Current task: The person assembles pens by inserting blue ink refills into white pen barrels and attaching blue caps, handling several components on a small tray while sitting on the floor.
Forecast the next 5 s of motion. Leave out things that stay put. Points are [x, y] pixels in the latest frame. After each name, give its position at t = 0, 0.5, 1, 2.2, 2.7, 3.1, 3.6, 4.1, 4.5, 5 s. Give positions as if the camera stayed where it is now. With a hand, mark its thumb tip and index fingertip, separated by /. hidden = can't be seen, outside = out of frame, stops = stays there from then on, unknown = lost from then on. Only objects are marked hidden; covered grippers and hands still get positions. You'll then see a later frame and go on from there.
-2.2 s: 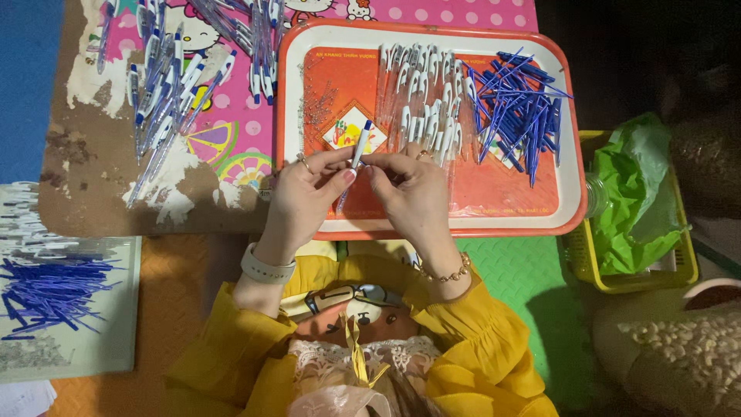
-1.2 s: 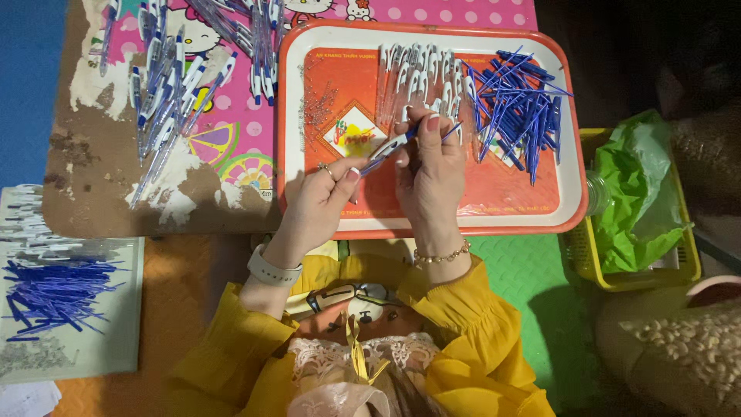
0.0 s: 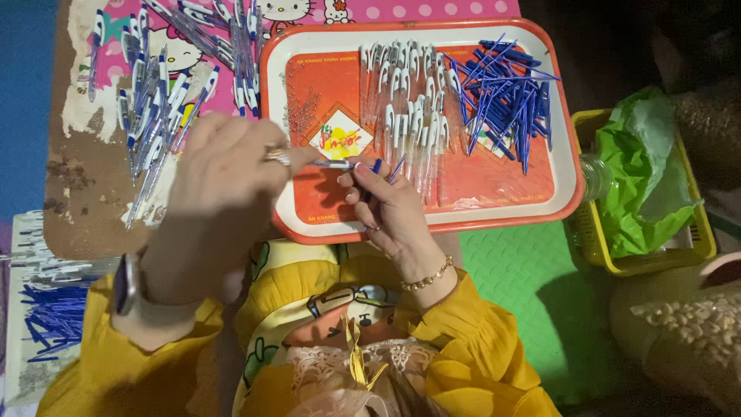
clear pen barrel with white grip: [322, 164] [286, 143] [316, 147] [348, 146] [363, 176] [360, 167] [380, 154] [353, 152] [333, 150] [324, 138]
blue ink refill with plunger: [350, 166] [361, 161] [370, 162] hidden [354, 210] [364, 189] [454, 168] hidden hidden hidden
thin blue refill stick: [396, 170] [419, 167] [416, 166] [472, 152] [443, 172] [462, 191] [497, 172] [461, 170] [384, 161] [326, 177]
left hand: [313, 166]/[306, 162] [287, 174]/[289, 161] [323, 173]/[321, 173] [352, 172]/[345, 151] [365, 208]/[355, 187] [355, 198]/[352, 192] [385, 175]/[386, 163] [410, 164]/[397, 123] [239, 161]/[239, 136] [181, 112]/[192, 89]
right hand: [358, 171]/[351, 165] [382, 156]/[380, 157] [383, 154]/[382, 159] [447, 141]/[442, 122] [417, 176]/[429, 160] [420, 187]/[420, 166] [444, 169]/[450, 168] [428, 159]/[433, 134] [376, 166]/[376, 135] [330, 178]/[330, 130]

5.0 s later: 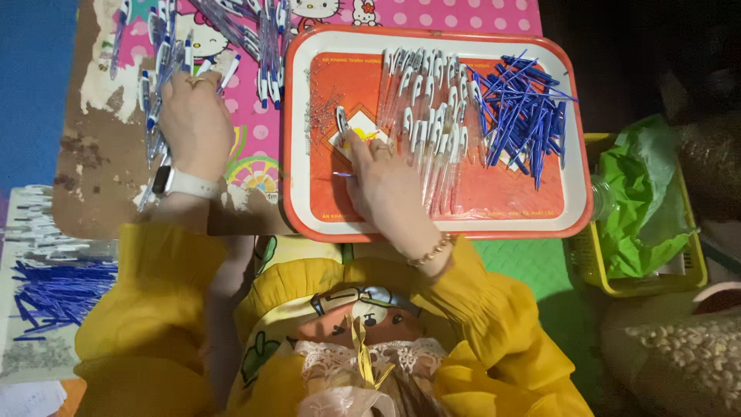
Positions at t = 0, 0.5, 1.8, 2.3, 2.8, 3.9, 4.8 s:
thin blue refill stick: [344, 175] [428, 126] [390, 165] [374, 155] [375, 161] stops
clear pen barrel with white grip: hidden [334, 143] [300, 101] [353, 153] [362, 158] [367, 158] [369, 159]
bunch of assembled blue and white pens: [271, 58] [271, 58] [233, 91] [245, 107] stops
left hand: [206, 98]/[218, 76] [333, 161]/[332, 128] [295, 105]/[298, 106] [360, 170]/[353, 132] [361, 172]/[363, 143] [366, 173]/[366, 147] [366, 176]/[368, 147]
right hand: [348, 176]/[351, 129] [425, 128]/[429, 113] [407, 161]/[407, 167] [380, 159]/[375, 149] [379, 163]/[377, 155] [380, 166]/[376, 160] [381, 167]/[376, 162]

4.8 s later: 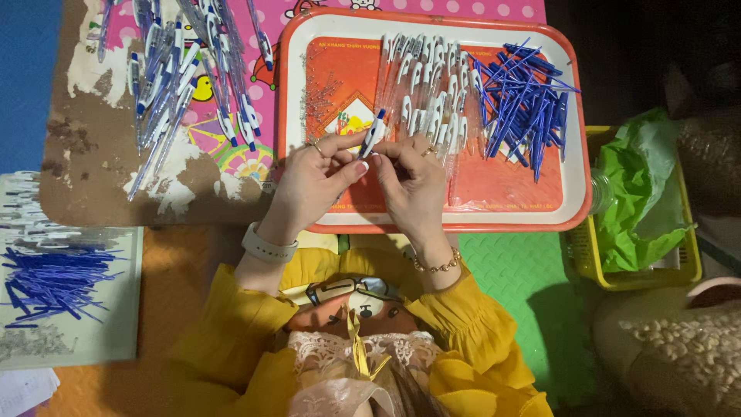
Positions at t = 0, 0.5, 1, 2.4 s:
thin blue refill stick: [373, 155] [409, 151] [470, 136] [441, 161]
clear pen barrel with white grip: [366, 147] [364, 144] [363, 168] [341, 165]
blue ink refill with plunger: hidden [372, 134] [413, 146] [390, 159]
left hand: [363, 165]/[365, 136] [356, 153]/[363, 129] [348, 177]/[365, 163] [348, 182]/[352, 177]
right hand: [378, 156]/[373, 151] [391, 147]/[390, 130] [464, 120]/[434, 115] [411, 142]/[408, 148]

